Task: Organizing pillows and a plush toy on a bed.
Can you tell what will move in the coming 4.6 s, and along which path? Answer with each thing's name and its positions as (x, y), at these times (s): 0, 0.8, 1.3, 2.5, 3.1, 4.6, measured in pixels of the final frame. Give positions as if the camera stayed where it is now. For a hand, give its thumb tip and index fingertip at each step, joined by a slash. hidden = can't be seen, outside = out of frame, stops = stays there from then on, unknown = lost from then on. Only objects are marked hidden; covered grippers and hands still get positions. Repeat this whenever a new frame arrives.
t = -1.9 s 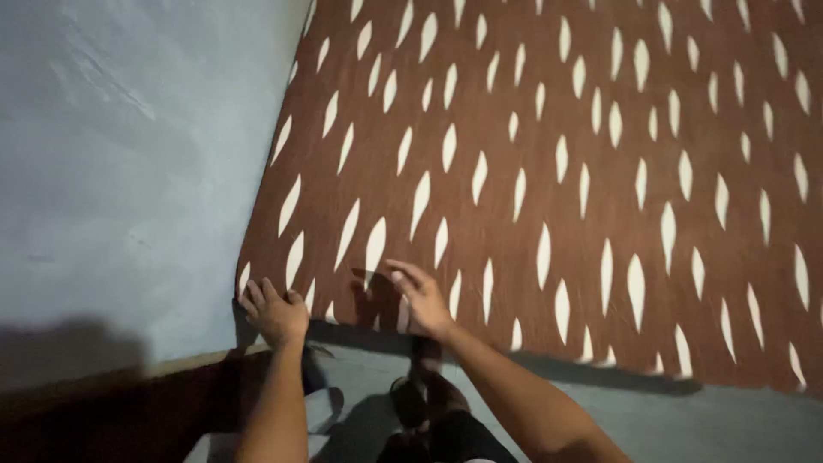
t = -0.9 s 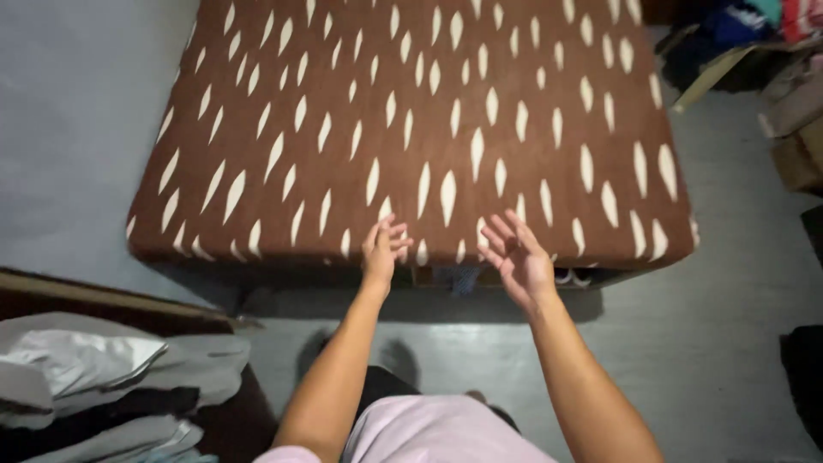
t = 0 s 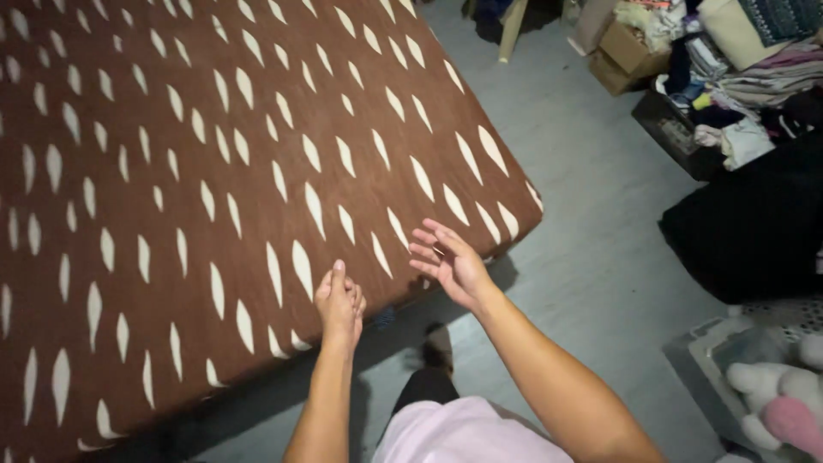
left hand: (338, 266)/(345, 285) (550, 215)/(539, 185) (497, 221)/(490, 212) (666, 253)/(676, 258) outside outside
right hand: (443, 234)/(427, 224) (530, 176)/(490, 175) (569, 181)/(540, 178) (806, 291)/(781, 265) outside outside

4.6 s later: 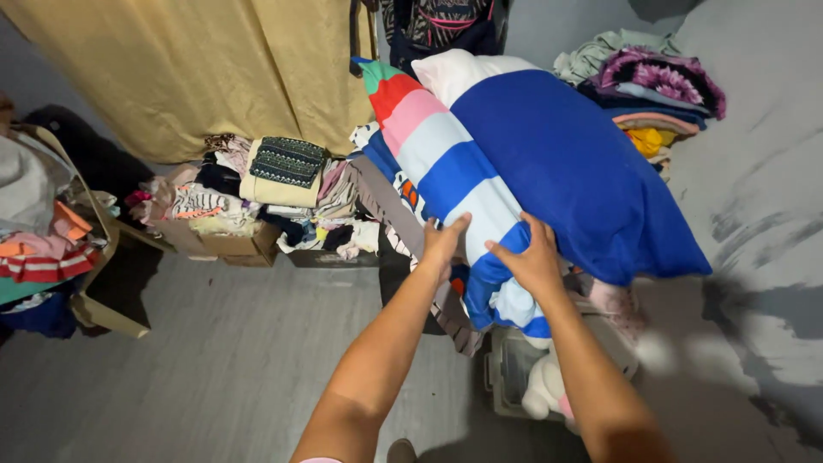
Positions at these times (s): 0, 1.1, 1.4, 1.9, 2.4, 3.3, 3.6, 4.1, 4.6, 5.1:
multicolored striped bolster pillow: (444, 165) (424, 262) (377, 353) outside outside outside outside outside outside outside
left hand: (467, 215)/(441, 216) (440, 309)/(406, 284) (400, 428)/(359, 392) outside outside outside outside outside outside outside
right hand: (489, 245)/(523, 213) (478, 387)/(510, 346) (478, 450)/(473, 399) outside outside outside outside outside outside outside

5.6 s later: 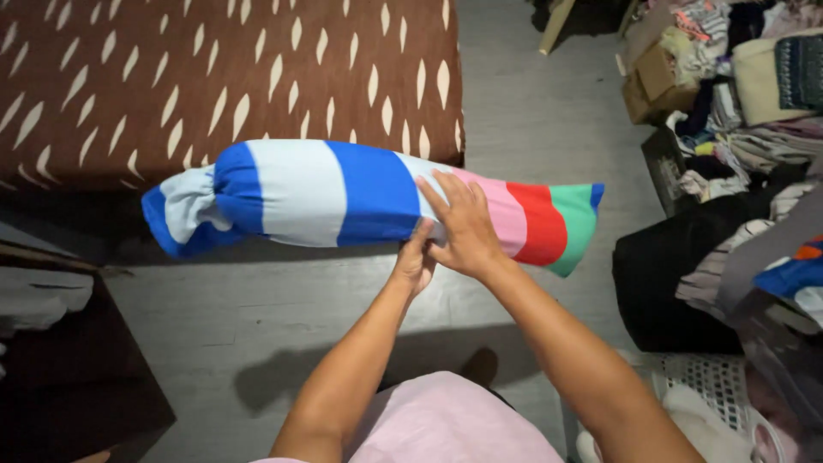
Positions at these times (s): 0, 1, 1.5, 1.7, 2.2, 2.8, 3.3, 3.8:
multicolored striped bolster pillow: (392, 197) (373, 148) (400, 151) (433, 171) (436, 184) (427, 211) (394, 180) (400, 160)
left hand: (429, 222)/(434, 213) (391, 189)/(397, 180) (411, 207)/(419, 194) (420, 219)/(433, 201) (395, 165)/(377, 145) (397, 190)/(387, 172) (337, 172)/(344, 158) (322, 157)/(335, 138)
right hand: (428, 245)/(419, 179) (507, 186)/(524, 150) (478, 206)/(509, 126) (452, 210)/(460, 117) (444, 226)/(453, 164) (447, 151)/(437, 114) (519, 201)/(522, 201) (534, 234)/(552, 212)

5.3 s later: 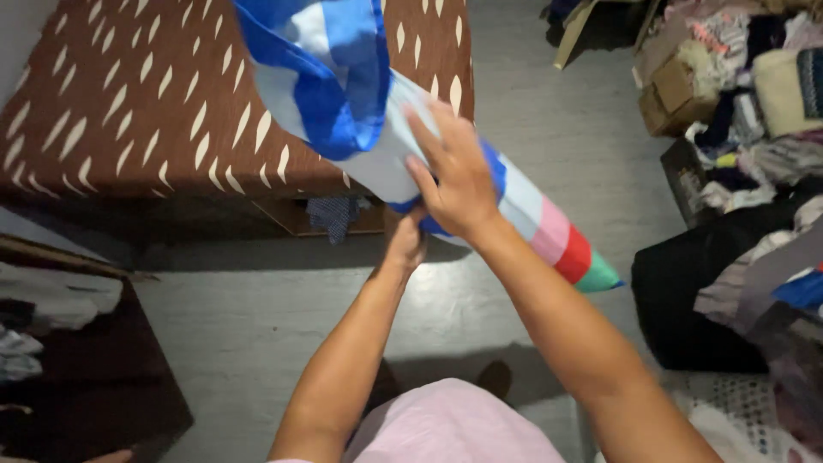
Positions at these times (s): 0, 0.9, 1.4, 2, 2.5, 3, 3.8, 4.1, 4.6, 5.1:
multicolored striped bolster pillow: (489, 186) (389, 175) (405, 180) (346, 134) (261, 96) (189, 63) (60, 24) outside outside outside
left hand: (427, 197)/(422, 180) (350, 172)/(338, 164) (325, 211)/(349, 199) (224, 236)/(223, 238) (92, 207)/(71, 220) (74, 170)/(86, 179) outside outside outside outside
right hand: (410, 162)/(411, 112) (522, 244)/(528, 236) (445, 181)/(425, 175) (316, 128)/(315, 123) (213, 78)/(215, 82) (132, 25)/(131, 37) (25, 38)/(51, 24) outside outside outside

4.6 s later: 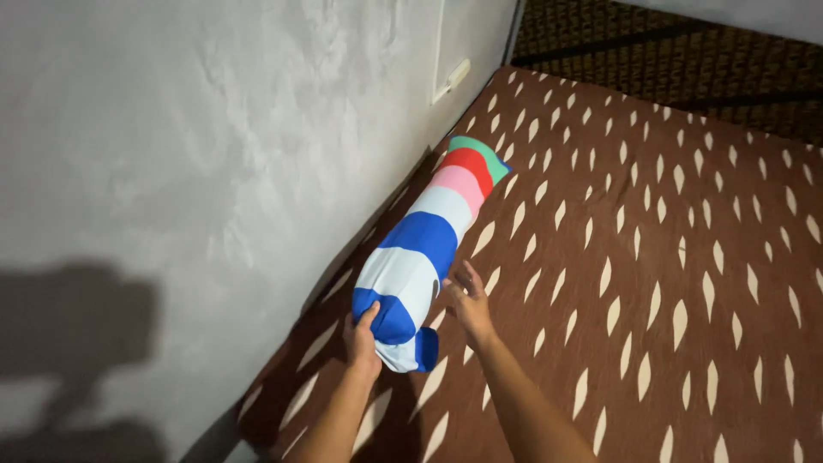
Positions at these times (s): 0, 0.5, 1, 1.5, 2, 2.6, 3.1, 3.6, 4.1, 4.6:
multicolored striped bolster pillow: (435, 221) (430, 174) (442, 158) (434, 166) (431, 171) (440, 166) (440, 170) (443, 177) (443, 177) hidden
left hand: (376, 303)/(369, 299) (377, 225)/(372, 226) (393, 202)/(389, 204) (381, 207)/(380, 215) (379, 241)/(364, 229) (402, 258)/(397, 238) (399, 264)/(393, 247) (419, 260)/(420, 252) (560, 454)/outside outside
right hand: (447, 281)/(465, 261) (417, 241)/(431, 235) (406, 215)/(432, 211) (393, 220)/(419, 209) (392, 238)/(406, 213) (409, 249)/(420, 236) (410, 255)/(419, 243) (443, 260)/(445, 255) outside outside

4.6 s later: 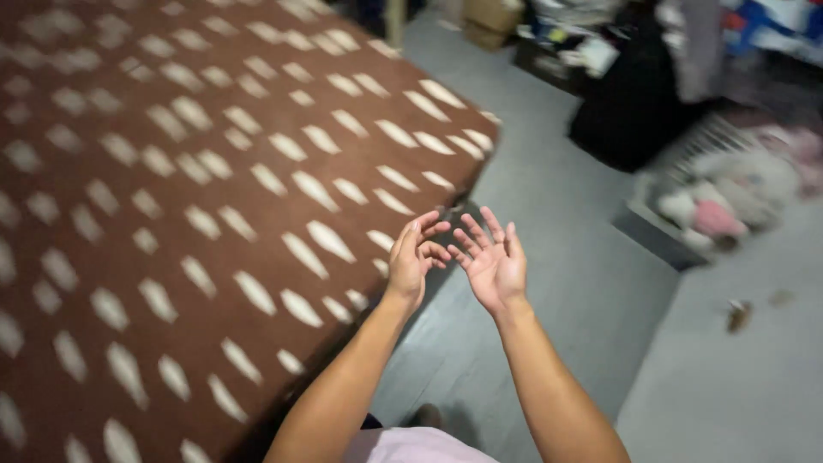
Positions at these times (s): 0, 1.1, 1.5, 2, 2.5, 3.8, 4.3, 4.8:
blue and white pillow: hidden hidden outside outside outside outside outside (821, 10)
left hand: (413, 224)/(434, 215) (605, 100)/(614, 110) (699, 72)/(705, 81) (792, 3)/(798, 19) outside outside outside outside
right hand: (512, 225)/(483, 209) (690, 151)/(670, 140) (774, 107)/(749, 99) outside outside outside outside outside

